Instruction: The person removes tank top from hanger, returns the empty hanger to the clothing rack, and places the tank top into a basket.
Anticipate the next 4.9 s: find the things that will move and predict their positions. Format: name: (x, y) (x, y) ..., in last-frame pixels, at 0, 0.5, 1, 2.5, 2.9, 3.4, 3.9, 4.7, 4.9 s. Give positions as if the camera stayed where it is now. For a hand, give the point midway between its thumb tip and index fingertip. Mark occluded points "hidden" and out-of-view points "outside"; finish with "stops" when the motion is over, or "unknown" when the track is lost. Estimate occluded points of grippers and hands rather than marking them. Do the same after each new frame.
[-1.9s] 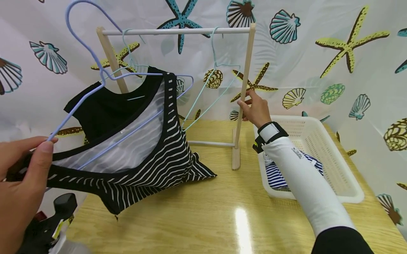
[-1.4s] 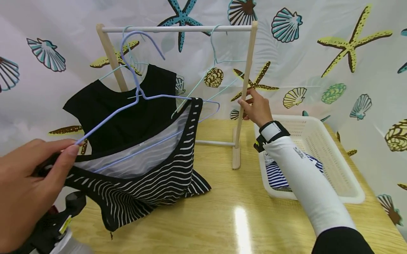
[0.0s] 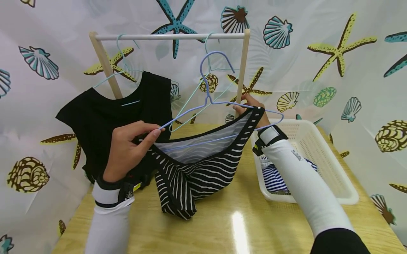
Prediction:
blue wire hanger: (211, 121) (209, 123) (203, 126) (207, 131) (210, 134) (209, 133) (210, 137) (206, 137) (204, 136)
black and white striped tank top: (197, 166) (198, 167) (194, 172) (198, 172) (200, 175) (199, 173) (195, 173) stops
left hand: (162, 132) (162, 134) (157, 138) (162, 140) (164, 140) (160, 136) (155, 144) (151, 143) (150, 142)
right hand: (235, 105) (235, 105) (235, 106) (253, 126) (259, 131) (260, 135) (259, 139) (271, 140) (273, 141)

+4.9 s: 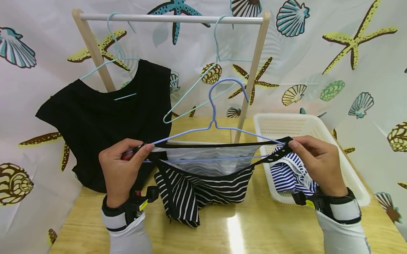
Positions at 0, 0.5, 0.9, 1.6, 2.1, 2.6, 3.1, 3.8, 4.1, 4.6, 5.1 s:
blue wire hanger: (214, 138) (213, 140) (209, 140) (198, 139) (184, 128) (199, 130) (203, 127) (206, 126) (211, 129) (213, 130) (214, 131)
black and white striped tank top: (202, 179) (202, 180) (200, 180) (197, 181) (194, 183) (196, 183) (196, 184) (195, 187) (193, 189) stops
left hand: (152, 145) (150, 147) (145, 150) (134, 149) (126, 149) (138, 147) (143, 146) (146, 146) (150, 147) stops
right hand: (287, 143) (292, 144) (292, 144) (290, 147) (285, 148) (282, 149) (274, 151) (257, 164) (247, 170) (234, 183) (230, 187)

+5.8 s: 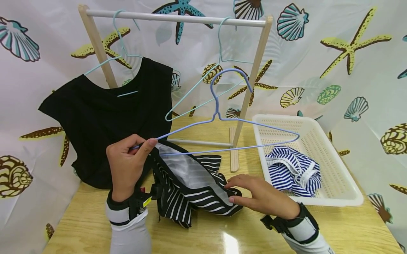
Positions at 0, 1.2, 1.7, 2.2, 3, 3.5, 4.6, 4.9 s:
blue wire hanger: (218, 130) (217, 132) (222, 135) (228, 141) (235, 139) (249, 139) (273, 132) (275, 132)
left hand: (156, 144) (156, 144) (159, 147) (164, 145) (169, 143) (168, 144) (172, 145) (177, 145)
right hand: (227, 190) (259, 156) (285, 140) (285, 143) (291, 142) (306, 142) (329, 144) (331, 145)

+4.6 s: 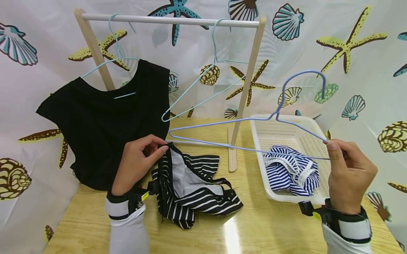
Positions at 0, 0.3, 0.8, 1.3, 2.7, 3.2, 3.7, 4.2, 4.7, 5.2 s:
blue wire hanger: (268, 131) (270, 131) (262, 134) (236, 141) (122, 114) (101, 85) (163, 63) (183, 67) (186, 70) (189, 72)
left hand: (169, 146) (174, 146) (171, 143) (165, 145) (56, 145) (39, 128) (118, 85) (146, 85) (152, 91) (162, 106)
right hand: (324, 143) (325, 143) (319, 144) (292, 143) (243, 100) (240, 97) (239, 96) (239, 95) (240, 96) (270, 110)

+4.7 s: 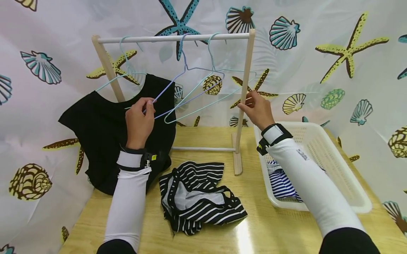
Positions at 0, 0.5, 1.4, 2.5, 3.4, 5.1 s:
black and white striped tank top: (198, 199) (198, 199) (198, 199) (201, 196) (208, 208) (314, 181)
left hand: (157, 102) (165, 114) (206, 158) (214, 197) (211, 199) (305, 165)
right hand: (241, 103) (269, 116) (302, 136) (316, 148) (337, 157) (331, 160)

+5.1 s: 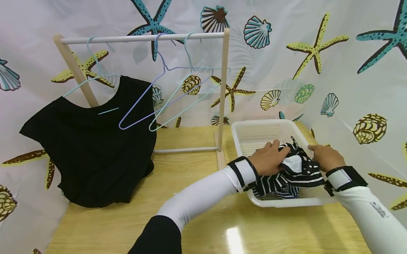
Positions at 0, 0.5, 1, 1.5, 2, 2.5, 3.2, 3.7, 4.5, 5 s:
black and white striped tank top: (289, 172) (286, 176) (264, 180) stops
black sleeveless top: (97, 144) (97, 144) (97, 144) (97, 144) (97, 144) (97, 144) (105, 141) (101, 135) (57, 143) hidden
mint green wire hanger: (97, 84) (97, 84) (97, 84) (97, 84) (97, 84) (97, 84) (102, 83) (93, 73) (11, 86) hidden
left hand: (283, 158) (284, 168) (265, 149) (204, 137) (114, 98) (60, 102) (81, 100) (67, 85) outside unknown
right hand: (306, 151) (308, 151) (307, 150) (267, 130) (233, 124) (221, 104) stops

